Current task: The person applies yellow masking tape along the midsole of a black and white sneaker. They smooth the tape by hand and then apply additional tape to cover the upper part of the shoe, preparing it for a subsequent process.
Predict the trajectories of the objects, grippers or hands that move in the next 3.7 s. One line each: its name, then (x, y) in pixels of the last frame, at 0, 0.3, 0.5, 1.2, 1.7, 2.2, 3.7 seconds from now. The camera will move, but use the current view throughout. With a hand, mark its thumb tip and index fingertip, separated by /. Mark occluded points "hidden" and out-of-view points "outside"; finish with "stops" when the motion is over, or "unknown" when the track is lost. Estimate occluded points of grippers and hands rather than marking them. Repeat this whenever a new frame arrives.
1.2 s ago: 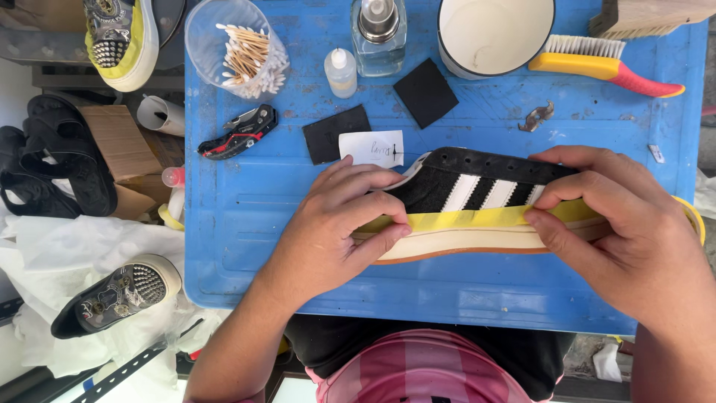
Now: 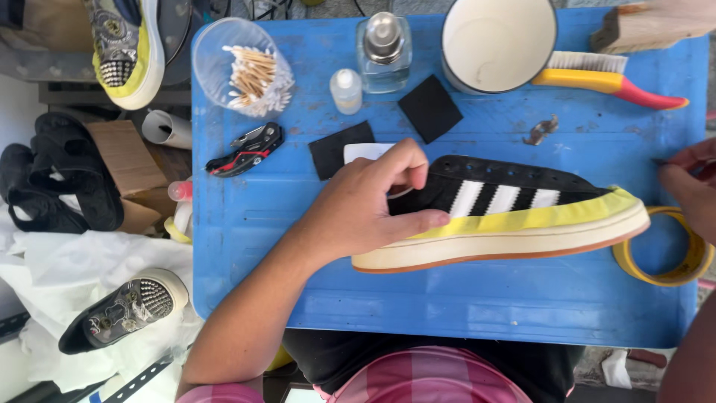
black sneaker with white stripes and yellow tape: (500, 217) (490, 213) (489, 212) (487, 218) (483, 216) (482, 215) (479, 205)
left hand: (444, 226)/(411, 184) (447, 234)/(422, 184) (445, 236)/(424, 187) (432, 244)/(430, 188) (412, 248)/(415, 185) (412, 243)/(413, 192) (405, 237)/(399, 190)

